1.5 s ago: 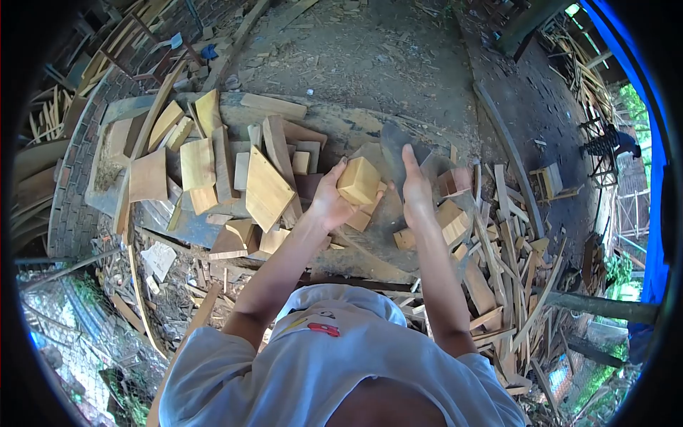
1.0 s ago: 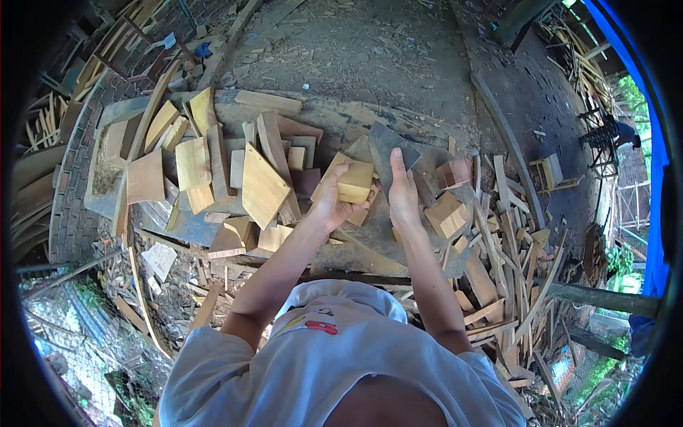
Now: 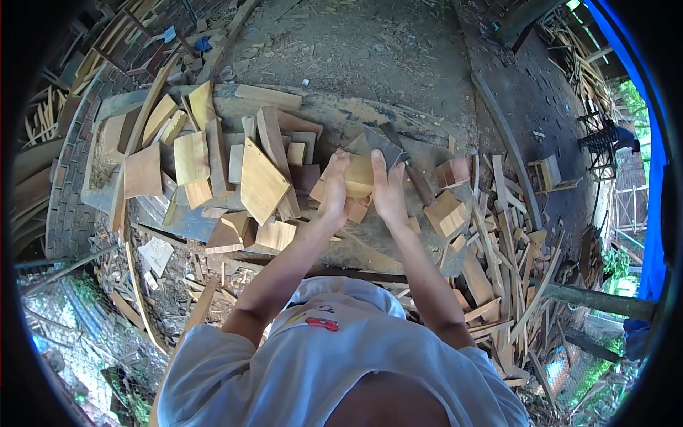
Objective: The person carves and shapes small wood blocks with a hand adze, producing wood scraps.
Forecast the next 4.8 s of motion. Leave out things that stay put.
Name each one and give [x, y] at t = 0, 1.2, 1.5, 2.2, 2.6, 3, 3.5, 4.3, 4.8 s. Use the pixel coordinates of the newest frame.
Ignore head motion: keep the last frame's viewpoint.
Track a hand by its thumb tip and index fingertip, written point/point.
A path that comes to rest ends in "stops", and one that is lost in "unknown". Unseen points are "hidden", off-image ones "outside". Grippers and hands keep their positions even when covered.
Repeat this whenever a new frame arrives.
small yellowish wood block: [359, 176] [353, 177] [354, 177] [359, 174] [344, 170] [356, 182] [340, 188] [351, 185] [335, 183]
dark gray sandpaper sheet: [382, 151] [384, 170] [382, 164] [399, 157] [361, 176] [376, 162] [357, 181] [366, 154] [349, 175]
left hand: [341, 158]/[349, 160] [336, 155]/[348, 160] [336, 155]/[353, 157] [360, 167]/[361, 158] [334, 142]/[340, 156] [345, 156]/[357, 161] [336, 155]/[352, 158] [349, 157]/[362, 165] [334, 153]/[350, 157]
right hand: [373, 162]/[372, 158] [371, 170]/[372, 164] [373, 166]/[376, 161] [407, 156]/[393, 158] [357, 183]/[369, 159] [369, 170]/[367, 162] [357, 184]/[359, 167] [358, 167]/[366, 149] [342, 183]/[347, 163]

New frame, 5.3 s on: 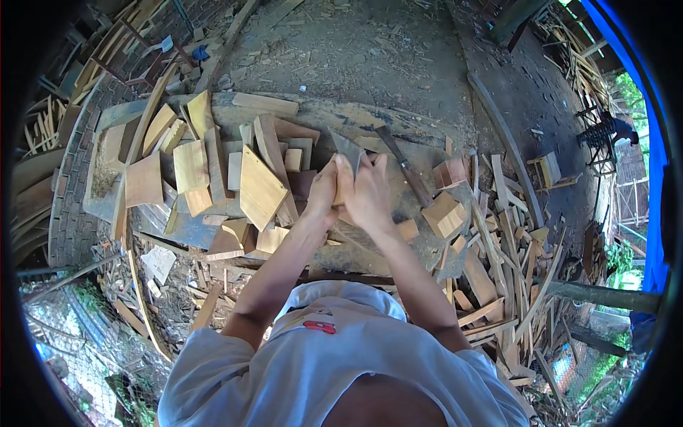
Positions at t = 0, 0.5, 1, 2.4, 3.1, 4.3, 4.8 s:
small yellowish wood block: [338, 190] [332, 187] [331, 183] [356, 182] [348, 174] [363, 174] [346, 175]
dark gray sandpaper sheet: [348, 153] [345, 172] [344, 167] [384, 156] [365, 164] [384, 151] [360, 174]
left hand: [334, 161]/[349, 165] [332, 158]/[349, 162] [329, 155]/[346, 157] [328, 153]/[355, 162] [337, 150]/[364, 158] [348, 143]/[363, 151] [335, 148]/[357, 152]
right hand: [338, 166]/[346, 156] [338, 183]/[341, 167] [336, 179]/[342, 159] [384, 160]/[380, 157] [355, 172]/[359, 155] [369, 160]/[375, 138] [352, 180]/[360, 155]

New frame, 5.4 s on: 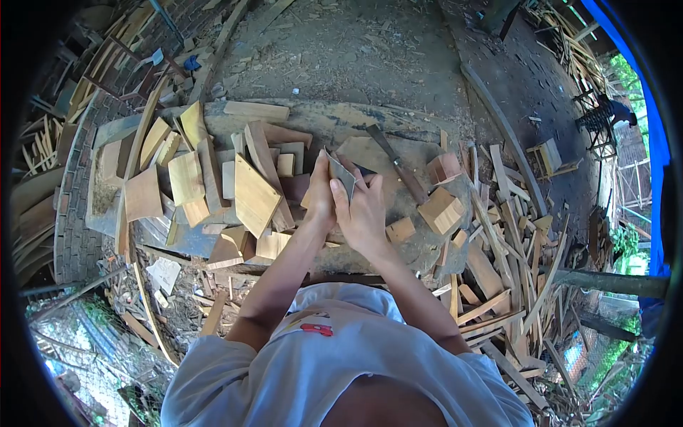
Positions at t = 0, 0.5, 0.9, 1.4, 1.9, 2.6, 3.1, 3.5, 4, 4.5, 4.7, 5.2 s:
small yellowish wood block: [332, 181] [341, 181] [324, 170] [347, 179] [343, 181] [333, 178] [337, 186] [333, 186] [335, 188] [338, 187] [325, 181] [345, 188]
dark gray sandpaper sheet: [343, 176] [358, 155] [343, 176] [380, 155] [376, 153] [357, 149] [360, 157] [356, 158] [362, 152] [381, 140] [341, 169] [388, 153]
left hand: [324, 156]/[353, 159] [327, 154]/[355, 161] [313, 150]/[339, 156] [318, 158]/[348, 159] [314, 155]/[342, 164] [312, 152]/[325, 151] [322, 159]/[335, 162] [318, 157]/[331, 158] [317, 159]/[339, 158] [321, 159]/[356, 168] [314, 155]/[338, 155] [325, 159]/[350, 172]
right hand: [333, 185]/[339, 163] [347, 164]/[351, 147] [338, 178]/[341, 157] [394, 148]/[380, 151] [375, 155]/[361, 159] [349, 155]/[351, 150] [352, 160]/[355, 151] [345, 162]/[349, 153] [352, 155]/[354, 146] [393, 135]/[374, 143] [339, 174]/[348, 151] [384, 154]/[382, 151]

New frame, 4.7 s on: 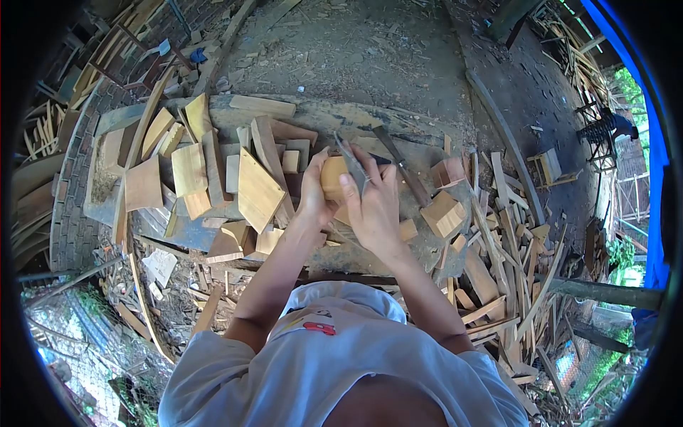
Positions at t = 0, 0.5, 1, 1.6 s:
small yellowish wood block: [334, 178] [353, 186] [367, 184] [401, 188]
dark gray sandpaper sheet: [353, 167] [396, 154] [415, 184] hidden
left hand: [325, 152]/[348, 153] [335, 156]/[359, 171] [351, 157]/[369, 160] [395, 216]/[395, 156]
right hand: [351, 171]/[360, 150] [393, 155]/[390, 153] [372, 197]/[386, 155] [388, 214]/[412, 168]

